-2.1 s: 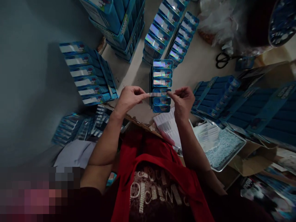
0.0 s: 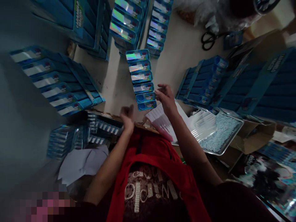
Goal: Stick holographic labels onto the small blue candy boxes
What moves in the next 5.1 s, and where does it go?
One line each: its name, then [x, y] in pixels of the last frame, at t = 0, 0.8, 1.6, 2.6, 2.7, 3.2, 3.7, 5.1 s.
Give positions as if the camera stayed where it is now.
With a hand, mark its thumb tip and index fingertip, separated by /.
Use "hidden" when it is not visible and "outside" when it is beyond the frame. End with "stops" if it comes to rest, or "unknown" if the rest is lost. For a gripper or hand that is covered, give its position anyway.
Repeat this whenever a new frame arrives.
right hand: [155, 90]/[158, 87] [174, 110]/[171, 105] [170, 106]/[164, 100] [173, 109]/[166, 105] [173, 110]/[167, 106] [172, 110]/[169, 109] [172, 111]/[168, 110] [189, 123]/[189, 122]

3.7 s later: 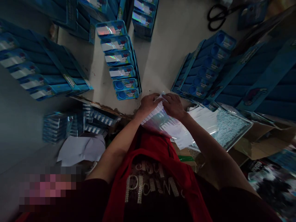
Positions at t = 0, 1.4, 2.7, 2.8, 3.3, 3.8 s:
holographic label strip: hidden [168, 114] [120, 85] [123, 85] [113, 86] [113, 86]
left hand: [160, 98]/[160, 96] [165, 104]/[165, 106] [114, 82]/[115, 84] [119, 82]/[117, 83] [112, 101]/[122, 101] [111, 98]/[111, 104]
right hand: [164, 106]/[161, 104] [171, 118]/[175, 118] [129, 83]/[134, 83] [129, 83]/[137, 80] [102, 74]/[127, 85] [122, 96]/[134, 90]

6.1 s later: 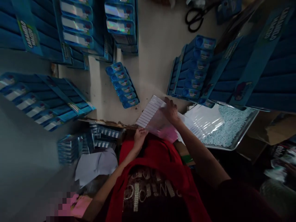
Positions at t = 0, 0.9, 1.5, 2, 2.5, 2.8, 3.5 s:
holographic label sheet: [156, 118] [146, 118] [150, 128] [154, 130] [153, 125] stops
left hand: [147, 130]/[141, 129] [134, 125]/[131, 117] [137, 121]/[134, 122] [143, 122]/[143, 122] [137, 117]/[133, 118] [136, 117]/[135, 114] [135, 118]/[134, 111]
right hand: [162, 107]/[163, 100] [160, 119]/[160, 111] [160, 118]/[159, 113] [155, 118]/[157, 118] [162, 110]/[166, 113] unknown

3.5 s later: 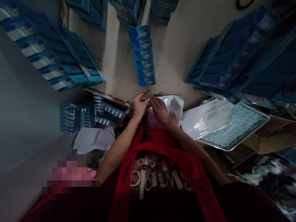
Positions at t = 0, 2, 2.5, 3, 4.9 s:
holographic label sheet: [166, 111] [158, 103] stops
holographic label strip: hidden [136, 37] [136, 36] [132, 28] [137, 33]
left hand: [147, 100]/[147, 93] [129, 34]/[128, 41] [132, 33]/[130, 42] [133, 40]/[126, 37] [132, 62]/[131, 63]
right hand: [154, 107]/[148, 100] [142, 30]/[148, 37] [142, 31]/[149, 35] [132, 16]/[147, 31] unknown

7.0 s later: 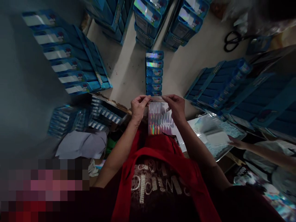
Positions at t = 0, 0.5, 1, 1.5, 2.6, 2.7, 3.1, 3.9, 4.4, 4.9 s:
holographic label strip: [157, 97] [149, 72] [151, 73] stops
holographic label strip: hidden [154, 86] [156, 85] [156, 88] [152, 80] stops
holographic label strip: hidden hidden hidden hidden hidden hidden hidden hidden [166, 111] [161, 103]
holographic label strip: hidden hidden hidden hidden hidden hidden hidden hidden [173, 124] [169, 114]
left hand: [151, 94]/[149, 98] [143, 69]/[141, 73] [146, 70]/[143, 75] [151, 87]/[149, 89] [146, 80]/[144, 84] [143, 84]/[142, 86] [161, 106]/[164, 103] [156, 105]/[157, 106] [160, 106]/[162, 107] [155, 100]/[154, 102]
right hand: [162, 95]/[163, 98] [157, 69]/[157, 73] [157, 68]/[163, 72] [160, 70]/[165, 78] unknown

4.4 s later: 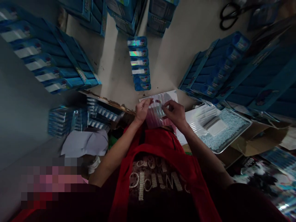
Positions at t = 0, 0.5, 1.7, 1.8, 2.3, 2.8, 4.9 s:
bundle of blue candy boxes: [221, 65] [221, 65] [221, 65] [221, 65] [221, 65] [221, 65] [219, 59]
holographic label strip: [156, 104] [144, 95] [128, 76] stops
holographic label strip: [165, 117] [158, 107] [151, 88] [149, 90] [143, 96] [138, 92] [113, 79]
left hand: [149, 99]/[154, 100] [142, 93]/[142, 96] [128, 79]/[128, 82] [127, 82]/[128, 85] [136, 87]/[142, 95] [134, 90]/[135, 95] unknown
right hand: [162, 107]/[163, 109] [153, 92]/[156, 97] [148, 73]/[156, 77] [148, 74]/[156, 77] [146, 82]/[154, 88] [144, 88]/[152, 85] [191, 85]/[186, 88]

